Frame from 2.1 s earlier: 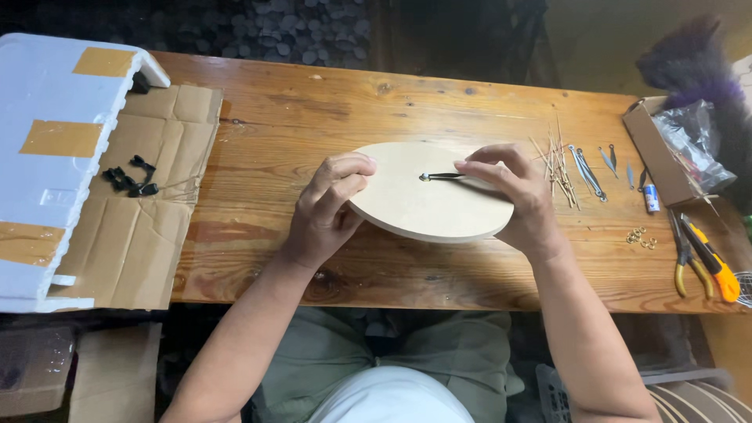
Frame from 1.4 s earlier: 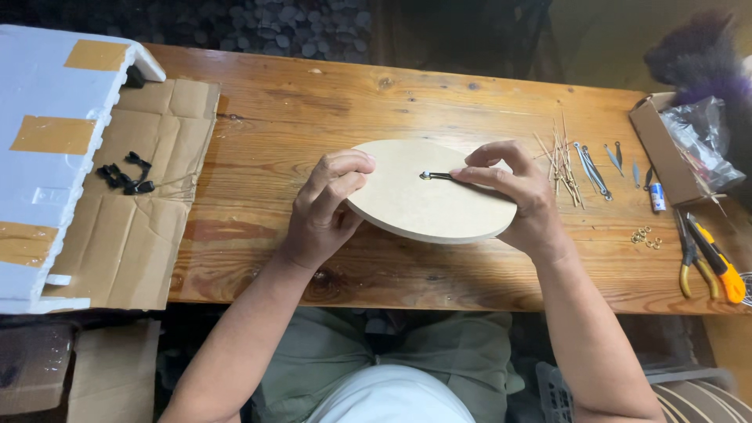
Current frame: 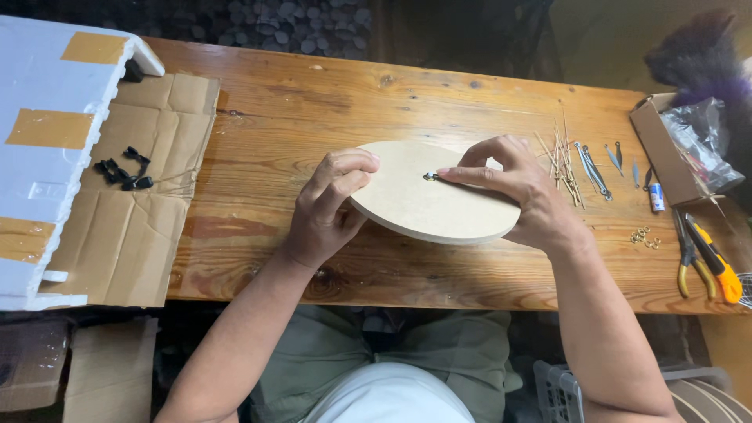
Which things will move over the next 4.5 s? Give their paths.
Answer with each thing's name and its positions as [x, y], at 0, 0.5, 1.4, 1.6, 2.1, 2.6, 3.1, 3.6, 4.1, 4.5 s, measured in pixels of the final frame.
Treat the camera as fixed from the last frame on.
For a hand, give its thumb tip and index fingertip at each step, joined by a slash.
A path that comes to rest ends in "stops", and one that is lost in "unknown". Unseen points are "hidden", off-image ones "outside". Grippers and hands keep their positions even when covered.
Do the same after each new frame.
round wooden clock face: [432, 190] [432, 190] [433, 191] [433, 190] [434, 191] [437, 190] [437, 185] [423, 192] [421, 198] [418, 201]
short black hour hand: [447, 179] [448, 178] [452, 177] [451, 177] [451, 177] [455, 177] [457, 170] [443, 186] [442, 195] [441, 198]
left hand: [381, 190]/[372, 184] [382, 192]/[373, 184] [386, 193]/[374, 185] [383, 192]/[373, 184] [384, 191]/[376, 186] [390, 196]/[380, 187] [398, 209]/[388, 198] [385, 235]/[374, 205] [399, 258]/[388, 209] [394, 257]/[395, 208]
right hand: [464, 205]/[443, 176] [464, 206]/[445, 177] [474, 194]/[482, 173] [474, 195]/[480, 178] [475, 192]/[481, 179] [484, 191]/[502, 178] [502, 186]/[514, 181] [489, 220]/[485, 202] [484, 242]/[484, 215] [480, 247]/[477, 220]

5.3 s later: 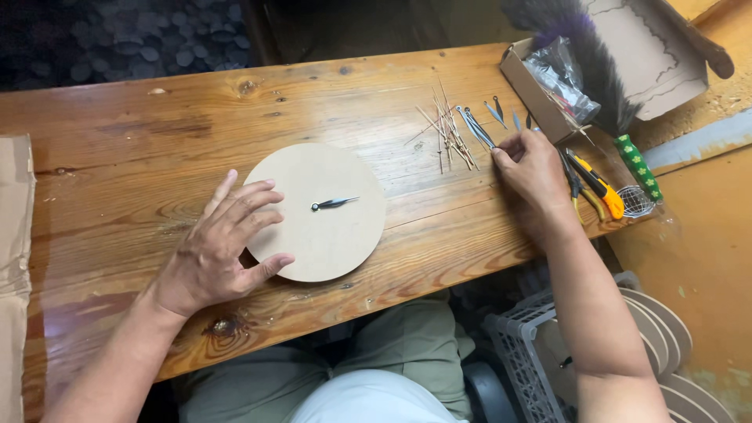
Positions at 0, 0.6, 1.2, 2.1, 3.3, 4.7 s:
long black minute hand: [482, 133] [492, 126] [455, 149] [263, 132] [266, 141] [352, 171]
left hand: [294, 260]/[279, 220] [444, 150]/[451, 137] [450, 153]/[444, 155] [237, 140]/[248, 150] [247, 146]/[240, 146] [278, 195]/[261, 171]
right hand: [498, 152]/[505, 153] [505, 149]/[511, 141] [456, 156]/[458, 149] [288, 116]/[275, 105] [290, 139]/[284, 129] [354, 178]/[351, 166]

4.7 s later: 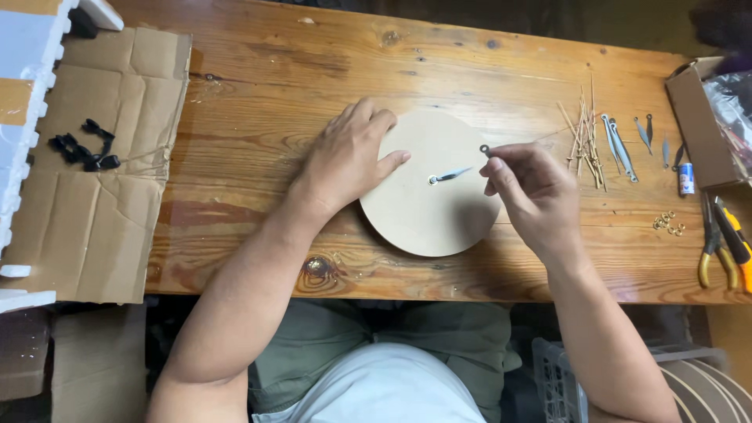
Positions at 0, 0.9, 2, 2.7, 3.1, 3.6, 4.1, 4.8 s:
long black minute hand: [493, 155] [457, 179] [454, 184] [453, 182] [456, 184] [460, 186] stops
left hand: [401, 158]/[392, 129] [423, 179]/[420, 174] [429, 181]/[425, 180] [432, 181]/[426, 179] [430, 182]/[424, 179] [434, 182]/[429, 180] [432, 184]/[426, 185] [432, 185]/[430, 178]
right hand: [493, 163]/[493, 150] [459, 182]/[455, 176] [453, 188]/[446, 184] [448, 186]/[443, 178] [451, 193]/[438, 182] [457, 195]/[435, 182] [456, 199]/[436, 184] [453, 204]/[435, 186]

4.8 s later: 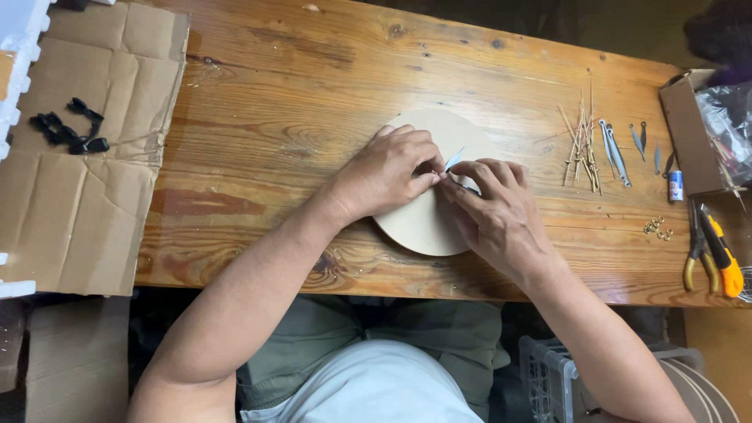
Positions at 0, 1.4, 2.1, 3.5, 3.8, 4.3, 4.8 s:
left hand: [436, 182]/[433, 175] [436, 181]/[435, 174] [423, 177]/[426, 178] [422, 194]/[422, 190] stops
right hand: [456, 202]/[439, 183] [453, 191]/[444, 181] [467, 179]/[464, 170] [445, 181]/[463, 178] [445, 181]/[462, 178] [451, 182]/[462, 178] [451, 180]/[461, 178]

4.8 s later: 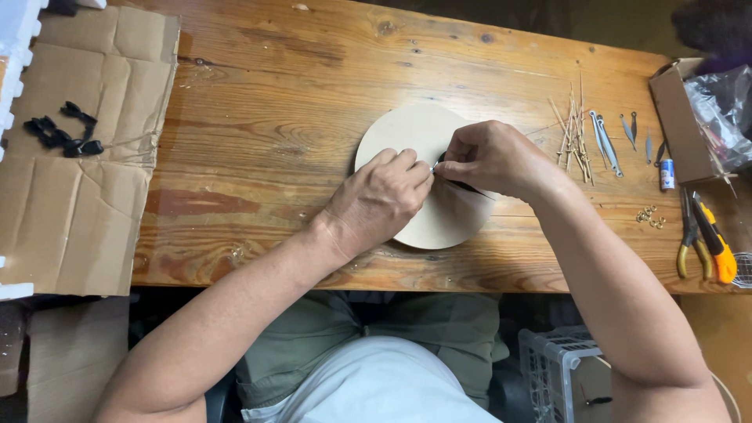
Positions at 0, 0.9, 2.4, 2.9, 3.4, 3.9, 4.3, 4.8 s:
round wooden clock face: [424, 175] [425, 176] [428, 177] [427, 176] [428, 178] [424, 167] [418, 155] [410, 166]
short black hour hand: [443, 158] [443, 158] [443, 158] [443, 158] [443, 158] [440, 149] [436, 140] [434, 156]
long black minute hand: [463, 184] [463, 185] [460, 176] [455, 157] [450, 154] [449, 144] [450, 138] [448, 154]
left hand: [416, 187]/[414, 190] [420, 182]/[415, 190] [393, 249]/[386, 141] [390, 246]/[385, 141] [388, 246]/[384, 144] [374, 230]/[376, 150] [345, 174]/[361, 121] [321, 173]/[356, 111]
right hand: [444, 174]/[453, 172] [439, 174]/[451, 170] [466, 184]/[489, 141] [470, 156]/[487, 139] [468, 145]/[493, 151] [488, 144]/[492, 153] [501, 146]/[503, 164] [489, 176]/[484, 191]

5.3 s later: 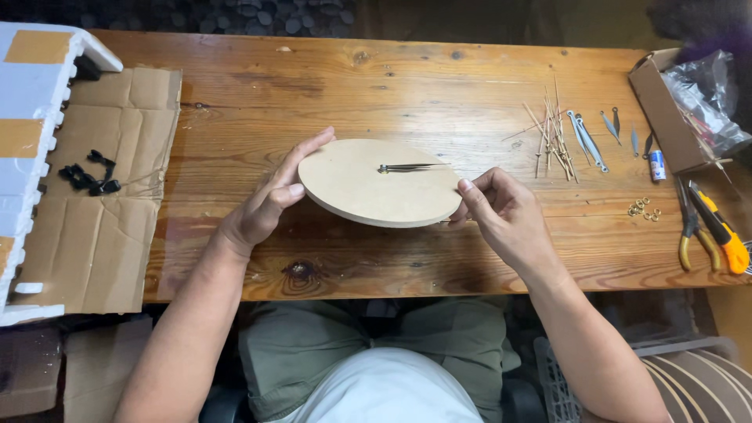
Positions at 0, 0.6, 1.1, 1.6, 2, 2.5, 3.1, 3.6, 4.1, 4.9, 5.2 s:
round wooden clock face: [382, 181] [405, 192] [410, 193] [409, 192] stops
short black hour hand: [403, 169] [423, 176] stops
long black minute hand: [414, 166] [428, 173] stops
thin red second hand: hidden hidden hidden hidden [565, 153] [561, 151] [410, 168] [399, 181] [398, 150] [428, 197] [415, 159]
left hand: [300, 197]/[330, 137] [357, 244]/[367, 181] [362, 248]/[370, 182] [362, 241]/[361, 170] [362, 241]/[361, 171] [362, 215]/[352, 161] [399, 177]/[420, 170] [407, 187]/[406, 182] [400, 160]/[397, 160] [380, 164]/[382, 167] [358, 154]/[352, 157]
right hand: [458, 184]/[458, 196] [474, 186]/[470, 182] [578, 145]/[581, 139] [571, 152]/[577, 156] [578, 150]/[581, 156] [572, 144]/[581, 161] [439, 189]/[445, 201] [441, 172]/[430, 168] [408, 148]/[403, 147] [419, 179]/[416, 191] [476, 158]/[468, 173]

